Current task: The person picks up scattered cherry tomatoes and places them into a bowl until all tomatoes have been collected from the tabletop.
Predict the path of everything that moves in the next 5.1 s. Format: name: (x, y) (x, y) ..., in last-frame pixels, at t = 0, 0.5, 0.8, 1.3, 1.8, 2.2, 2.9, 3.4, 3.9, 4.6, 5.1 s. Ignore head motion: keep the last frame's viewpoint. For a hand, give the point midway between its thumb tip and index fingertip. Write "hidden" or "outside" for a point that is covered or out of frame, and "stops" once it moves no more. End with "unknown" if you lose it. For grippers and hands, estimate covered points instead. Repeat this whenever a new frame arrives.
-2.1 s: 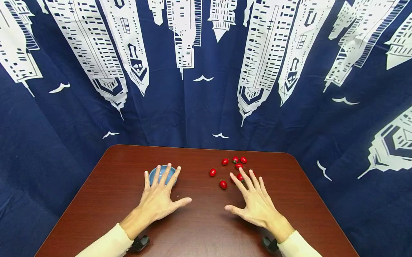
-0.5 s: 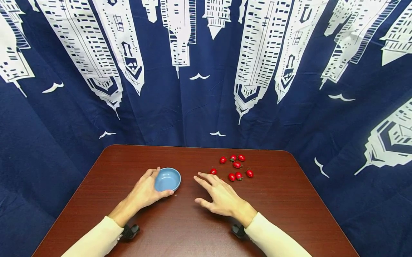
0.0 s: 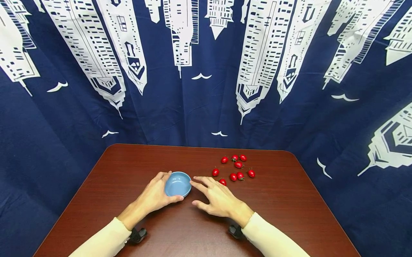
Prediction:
small blue bowl: (178, 186) (186, 190) (190, 193) (195, 195) stops
red cherry tomato: (223, 183) (223, 183) (223, 183) (223, 183) (223, 183) (223, 183) (223, 183) (222, 183) (221, 182) (211, 184) (201, 187)
left hand: (181, 184) (189, 188) (194, 192) (199, 195) stops
right hand: (196, 192) (201, 197) (206, 199) (213, 202) (217, 195) (223, 187) (225, 183) (225, 183) (224, 182) (214, 184) (204, 189)

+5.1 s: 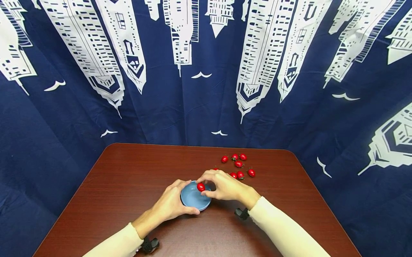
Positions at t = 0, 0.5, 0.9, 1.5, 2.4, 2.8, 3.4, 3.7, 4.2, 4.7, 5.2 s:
red cherry tomato: (201, 187) (195, 190) (193, 196) (204, 199) stops
red cherry tomato: (216, 171) (216, 171) (216, 171) (216, 171) (216, 171) (216, 171) (216, 173) (216, 174) (217, 174) (211, 175) (200, 181)
right hand: (204, 189) (198, 192) (196, 192) (199, 190) (212, 176) (217, 173) (218, 175) (218, 175) (218, 175) (212, 176) (202, 182)

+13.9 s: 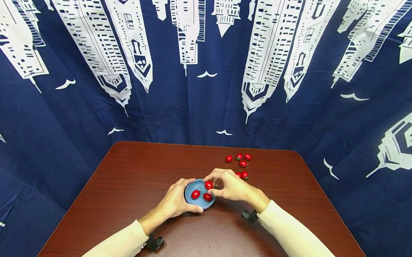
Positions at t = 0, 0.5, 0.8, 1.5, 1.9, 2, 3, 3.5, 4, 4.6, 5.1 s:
red cherry tomato: (209, 185) (203, 193) (201, 194) (200, 201) stops
right hand: (211, 187) (204, 196) (203, 196) (204, 194) (206, 192) (206, 191) (220, 184) (231, 178) (242, 175) (247, 175) (247, 175)

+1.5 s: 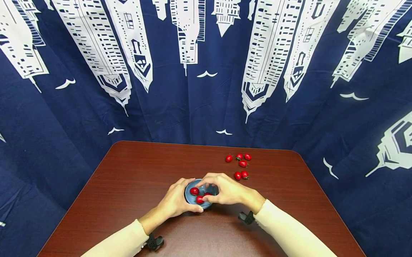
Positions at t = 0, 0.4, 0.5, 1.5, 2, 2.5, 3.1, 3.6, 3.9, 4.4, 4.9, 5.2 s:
right hand: (204, 193) (206, 192) (206, 191) (220, 183) (231, 178) (242, 174) (247, 175) stops

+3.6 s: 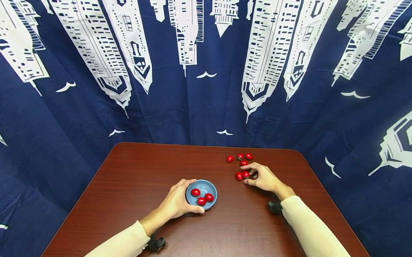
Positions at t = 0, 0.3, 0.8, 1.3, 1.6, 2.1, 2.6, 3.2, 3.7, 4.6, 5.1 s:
red cherry tomato: (246, 174) (246, 175) (246, 174) (247, 174) (247, 173) (245, 170) (239, 171) (225, 176) (214, 181) (202, 189) (202, 189)
right hand: (248, 175) (248, 176) (249, 175) (249, 175) (250, 174) (248, 172) (240, 173) (227, 177) (217, 182) (206, 186) (211, 185)

